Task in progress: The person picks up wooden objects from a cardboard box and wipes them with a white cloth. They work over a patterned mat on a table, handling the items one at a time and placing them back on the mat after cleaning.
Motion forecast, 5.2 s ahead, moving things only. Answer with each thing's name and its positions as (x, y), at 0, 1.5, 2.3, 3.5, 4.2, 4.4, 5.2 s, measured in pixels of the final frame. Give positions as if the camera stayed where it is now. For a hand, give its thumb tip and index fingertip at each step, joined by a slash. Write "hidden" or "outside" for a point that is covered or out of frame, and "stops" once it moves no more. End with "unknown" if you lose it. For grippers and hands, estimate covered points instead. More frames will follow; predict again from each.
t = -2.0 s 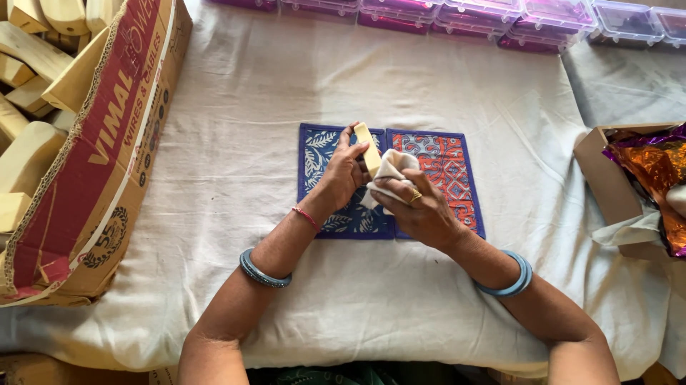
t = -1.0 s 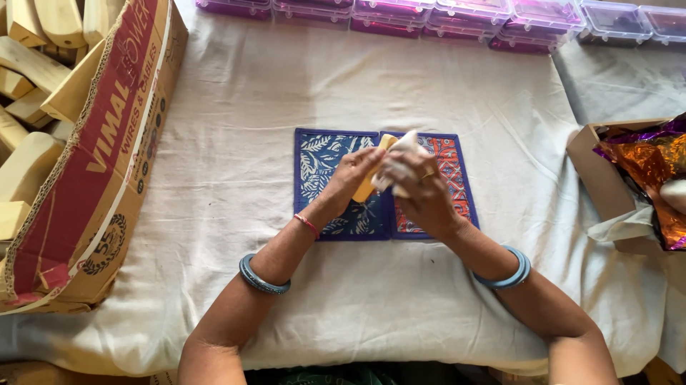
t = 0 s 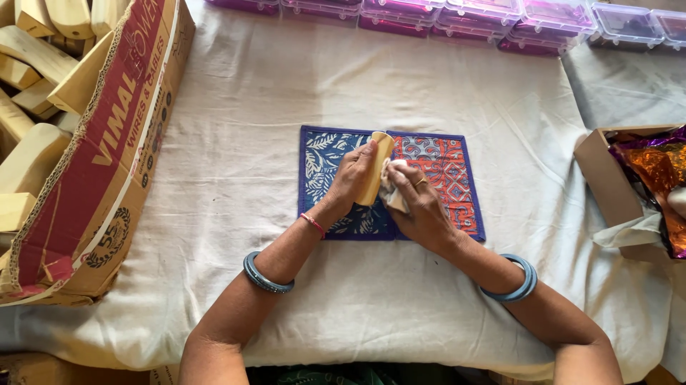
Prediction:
pale wooden block: (374, 169) (373, 174) (374, 180) (362, 169) (373, 187) (371, 184) (378, 166)
white cloth: (394, 184) (401, 169) (395, 172) (394, 173) (407, 165) (397, 171) (401, 169)
left hand: (371, 142)/(388, 152) (371, 142)/(387, 148) (377, 148)/(393, 152) (354, 136)/(369, 145) (377, 146)/(393, 166) (372, 143)/(388, 162) (383, 152)/(395, 152)
right hand: (389, 202)/(392, 166) (402, 197)/(391, 172) (396, 201)/(376, 185) (390, 208)/(377, 201) (403, 190)/(399, 156) (400, 194)/(389, 163) (395, 203)/(382, 184)

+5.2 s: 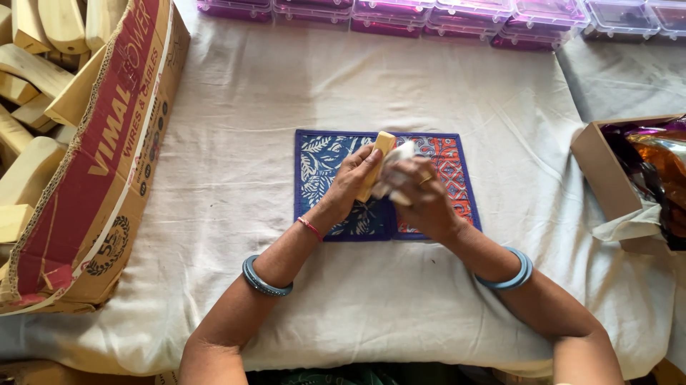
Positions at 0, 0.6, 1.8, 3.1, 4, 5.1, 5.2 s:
pale wooden block: (375, 166) (377, 179) (357, 165) (372, 181) (381, 187) (380, 147) (385, 151)
white cloth: (398, 168) (400, 171) (374, 194) (394, 174) (407, 173) (424, 161) (434, 152)
left hand: (379, 151)/(392, 152) (382, 154)/(397, 151) (354, 139)/(362, 134) (376, 152)/(390, 156) (400, 172)/(401, 181) (385, 157)/(383, 128) (391, 163)/(392, 142)
right hand: (393, 202)/(378, 183) (395, 185)/(398, 146) (383, 224)/(356, 212) (393, 202)/(383, 185) (396, 188)/(396, 152) (426, 176)/(424, 153) (426, 161)/(429, 141)

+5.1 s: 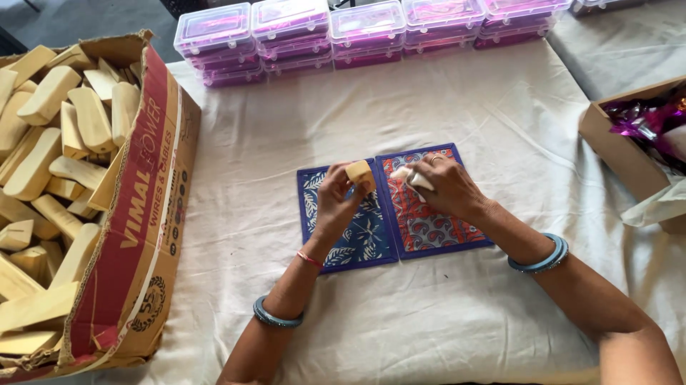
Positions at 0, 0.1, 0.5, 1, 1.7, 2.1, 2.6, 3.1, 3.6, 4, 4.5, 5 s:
pale wooden block: (360, 174) (365, 177) (372, 187) hidden hidden (373, 186) (396, 179) (382, 189) (385, 186) (392, 180) (381, 189) (386, 182)
white cloth: (411, 178) (416, 168) (388, 183) (386, 186) (390, 187) (401, 175) (372, 204) (410, 169) (417, 166) (381, 192) (403, 178) (400, 174)
left hand: (367, 183)/(359, 157) (374, 187)/(370, 168) (377, 194)/(377, 171) (377, 198)/(376, 175) (375, 198)/(371, 177) (383, 194)/(375, 181) (378, 209)/(374, 199) (384, 202)/(379, 183) (380, 207)/(369, 166) (375, 211)/(366, 162) (376, 212)/(366, 161) (381, 202)/(363, 179)
right hand: (417, 191)/(408, 170) (410, 178)/(409, 158) (388, 202)/(380, 181) (390, 201)/(389, 174) (390, 196)/(385, 171) (396, 176)/(399, 163) (380, 222)/(372, 196) (408, 170)/(413, 162) (416, 163)/(421, 153) (385, 209)/(375, 186) (406, 175)/(406, 158) (397, 190)/(395, 163)

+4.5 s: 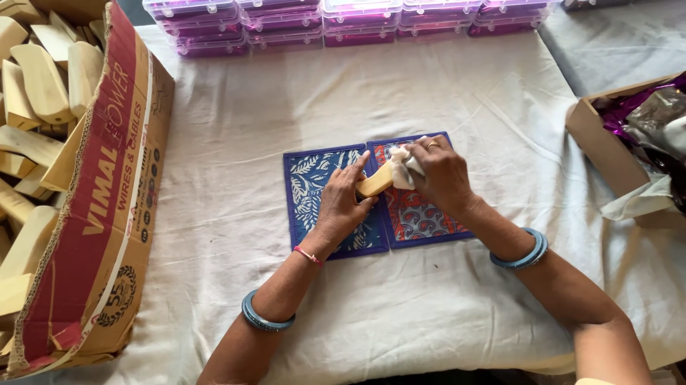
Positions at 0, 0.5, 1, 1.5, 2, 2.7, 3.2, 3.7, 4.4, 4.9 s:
pale wooden block: (381, 179) (387, 172) (390, 170) (389, 170) (375, 174) (397, 170) (388, 176) (380, 182) hidden hidden
white cloth: (404, 168) (403, 164) (412, 164) (410, 166) (401, 177) (371, 190) (426, 163) (415, 177) (380, 197) (387, 192)
left hand: (374, 202)/(367, 149) (381, 193)/(362, 168) (381, 189)/(360, 167) (382, 188)/(364, 174) (382, 186)/(366, 181) (372, 198)/(365, 188) (379, 197)/(372, 182) (385, 189)/(377, 176) (382, 205)/(383, 193) (382, 206)/(382, 196)
right hand: (407, 165)/(408, 148) (398, 180)/(398, 152) (406, 167)/(416, 143) (407, 180)/(401, 143) (396, 194)/(392, 164) (376, 206)/(359, 181) (420, 155)/(423, 145) (399, 171)/(407, 166) (382, 216)/(364, 196) (383, 201)/(375, 180)

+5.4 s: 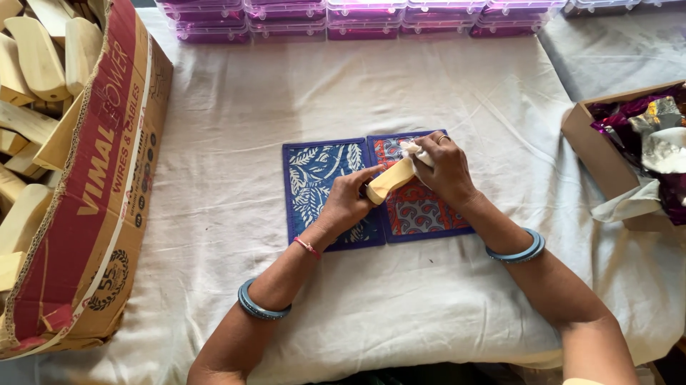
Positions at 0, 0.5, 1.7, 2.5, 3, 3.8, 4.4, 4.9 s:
pale wooden block: (391, 180) (380, 182) (389, 193) (357, 166) (366, 175) (370, 174) (373, 174) (361, 150)
white cloth: (416, 153) (398, 168) (400, 173) (402, 168) (409, 167) (375, 193) (394, 182) (378, 175)
left hand: (381, 197)/(384, 164) (379, 199)/(384, 169) (391, 206)/(392, 174) (372, 172)/(368, 157) (388, 180)/(378, 146) (369, 186)/(371, 170) (378, 185)/(365, 172) (364, 178)/(363, 161)
right hand: (412, 155)/(416, 142) (390, 180)/(387, 156) (389, 182)/(387, 169) (385, 185)/(394, 162) (394, 171)/(397, 156) (373, 214)/(356, 195) (382, 201)/(378, 182) (385, 191)/(368, 161)

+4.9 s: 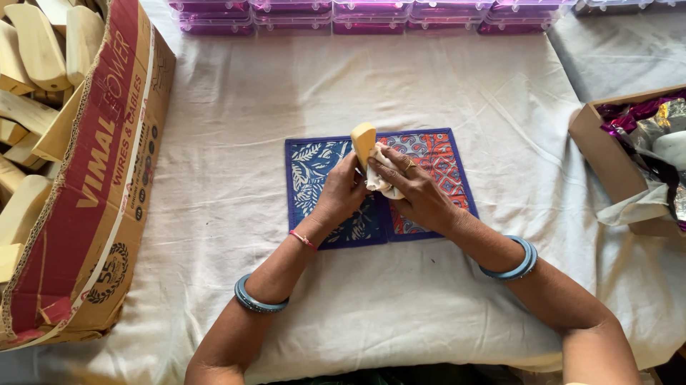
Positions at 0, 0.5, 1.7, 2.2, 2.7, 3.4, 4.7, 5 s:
pale wooden block: (364, 148) (371, 156) (386, 173) (386, 165) (371, 154) (360, 158) (334, 139) (300, 135)
white cloth: (382, 173) (402, 168) (403, 156) (404, 161) (396, 176) (405, 175) (405, 163) (395, 168)
left hand: (366, 176)/(366, 159) (377, 173)/(370, 164) (385, 191)/(381, 172) (386, 189)/(381, 172) (373, 172)/(374, 159) (355, 151)/(355, 144) (316, 132)/(312, 121) (279, 126)/(276, 121)
right hand: (388, 190)/(371, 159) (403, 191)/(388, 167) (404, 174)/(391, 140) (393, 173)/(401, 135) (386, 181)/(388, 165) (383, 192)/(388, 162) (400, 173)/(405, 143) (395, 175)/(400, 146)

